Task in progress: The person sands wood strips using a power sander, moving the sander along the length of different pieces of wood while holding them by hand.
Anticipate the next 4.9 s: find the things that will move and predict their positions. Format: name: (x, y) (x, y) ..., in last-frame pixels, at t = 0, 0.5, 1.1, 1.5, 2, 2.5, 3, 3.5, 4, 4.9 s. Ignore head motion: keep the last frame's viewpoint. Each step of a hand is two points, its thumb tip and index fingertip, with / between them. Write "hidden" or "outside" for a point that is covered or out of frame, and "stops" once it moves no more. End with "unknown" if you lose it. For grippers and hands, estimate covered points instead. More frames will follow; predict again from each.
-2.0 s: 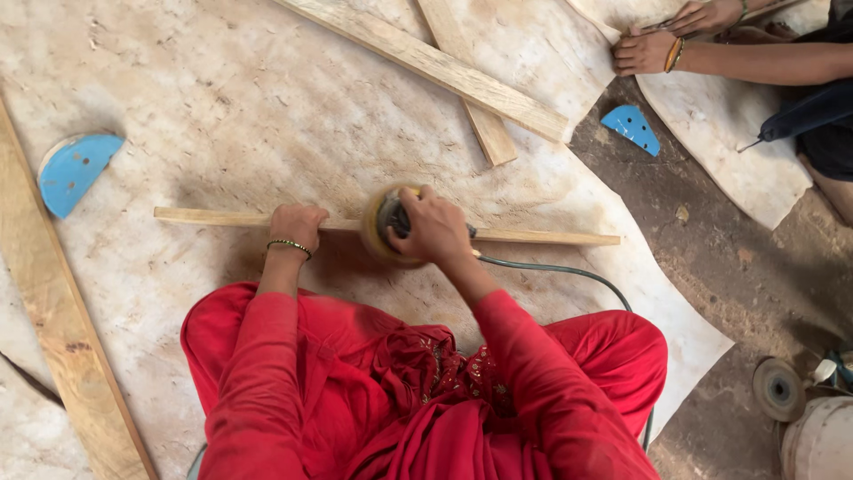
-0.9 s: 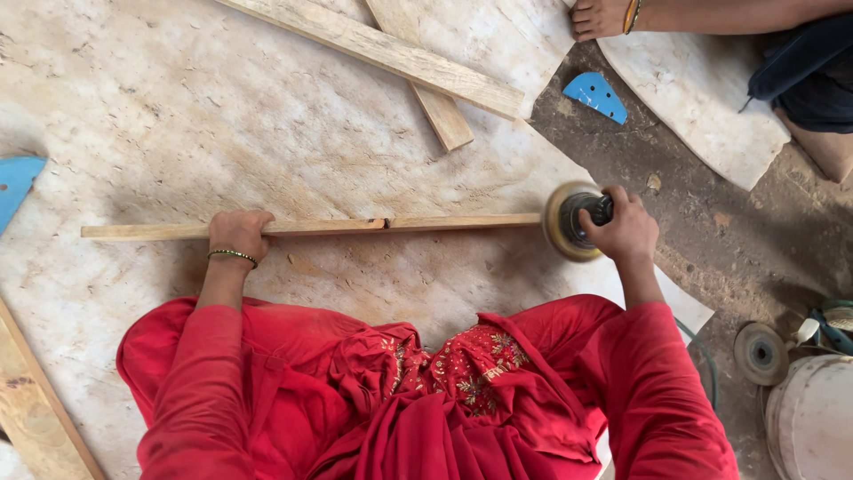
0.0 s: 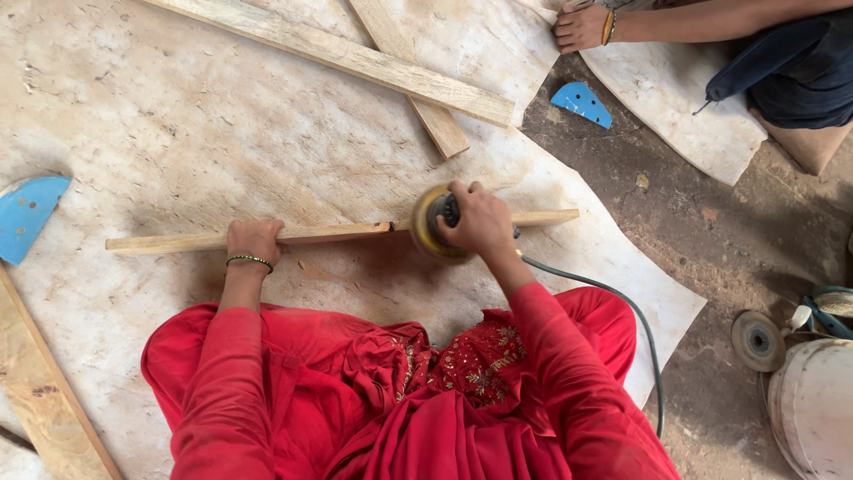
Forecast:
yellow and black power sander: (444, 221) (471, 217) (528, 211) (478, 214) (393, 231) (431, 224) (567, 222) (441, 228) (366, 241) (531, 219)
left hand: (283, 246)/(280, 233) (284, 246)/(279, 234) (278, 243)/(276, 236) (274, 242)/(277, 236) stops
right hand: (440, 219)/(454, 190) (468, 216)/(483, 187) (526, 206)/(545, 182) (475, 210)/(492, 184) (386, 242)/(395, 203) (425, 233)/(440, 202) (560, 217)/(585, 195) (437, 229)/(454, 195) (361, 249)/(369, 213) (528, 215)/(550, 195)

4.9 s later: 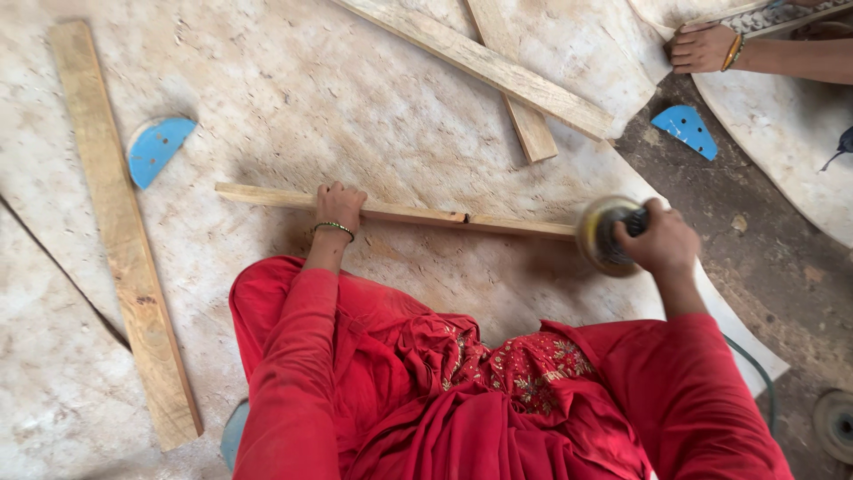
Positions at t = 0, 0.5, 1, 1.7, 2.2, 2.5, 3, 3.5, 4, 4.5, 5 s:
yellow and black power sander: (616, 235) (599, 240) (566, 238) (669, 221) (684, 238) (683, 234) (568, 218) (495, 206) (441, 205) (471, 199) (597, 211)
wood strip with dark knot: (437, 217) (443, 224) (453, 216) (390, 202) (425, 153) (383, 210) (377, 214) (390, 211) (385, 203) (372, 202) (368, 200)
left hand: (356, 210)/(361, 206) (357, 221)/(357, 198) (413, 189)/(388, 192) (356, 168)/(251, 187) (435, 158)/(477, 141) (420, 219)/(444, 202) (372, 221)/(362, 211) (381, 221)/(367, 209) (377, 215)/(366, 200) (374, 214)/(360, 201) (374, 211)/(356, 199)
right hand: (614, 229)/(643, 214) (599, 231)/(625, 213) (562, 243)/(582, 213) (673, 227)/(703, 230) (695, 244)/(727, 248) (697, 242)/(727, 245) (568, 218)/(594, 193) (493, 204)/(516, 179) (437, 199)/(458, 176) (469, 191)/(492, 168) (596, 201)/(627, 184)

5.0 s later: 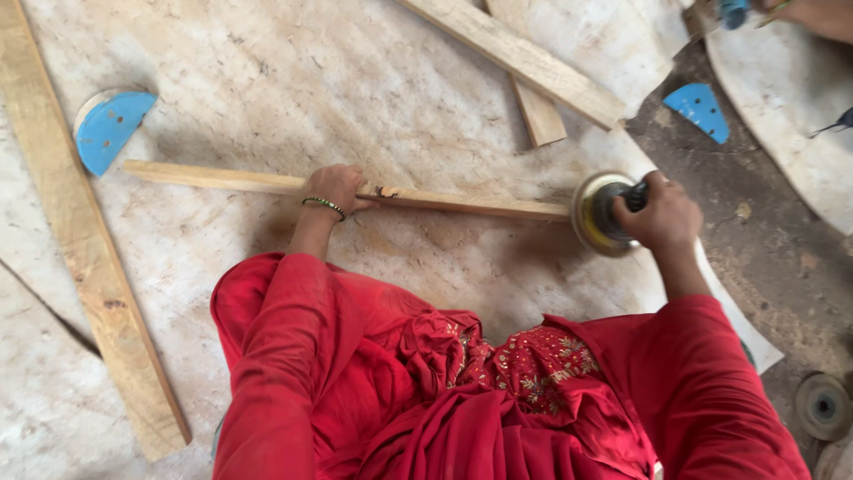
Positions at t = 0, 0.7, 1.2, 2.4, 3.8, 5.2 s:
yellow and black power sander: (610, 213) (491, 213) (448, 211) (535, 213) (593, 215) hidden
wood strip with dark knot: (368, 193) (398, 200) (392, 198) (397, 201) (378, 203) (426, 242)
left hand: (375, 206)/(355, 192) (376, 211)/(360, 192) (377, 210)/(365, 193) (382, 212)/(363, 193) (368, 215)/(351, 199) (420, 212)/(410, 180)
right hand: (612, 203)/(644, 186) (490, 207)/(513, 182) (446, 207)/(467, 183) (533, 209)/(559, 188) (594, 208)/(622, 194) unknown

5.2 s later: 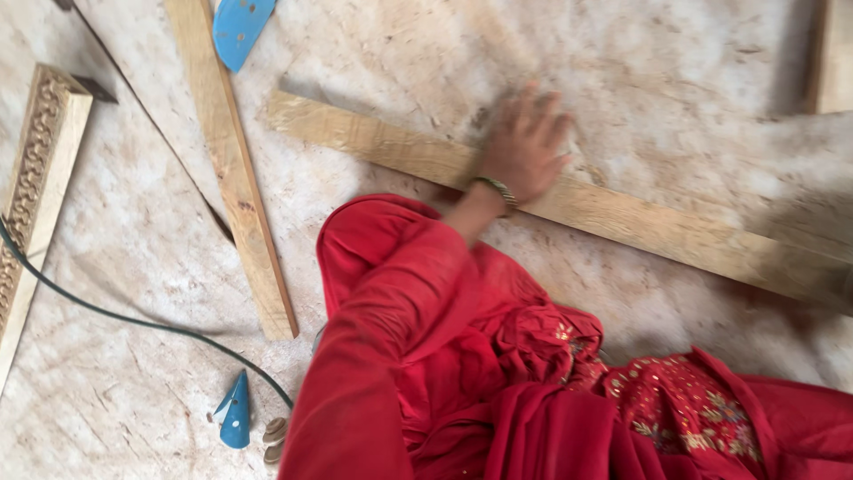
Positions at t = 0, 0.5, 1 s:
wood strip with dark knot: (566, 200) (567, 180) (589, 139)
left hand: (572, 160)/(574, 115) (644, 207)/(674, 169) (643, 187)/(642, 179)

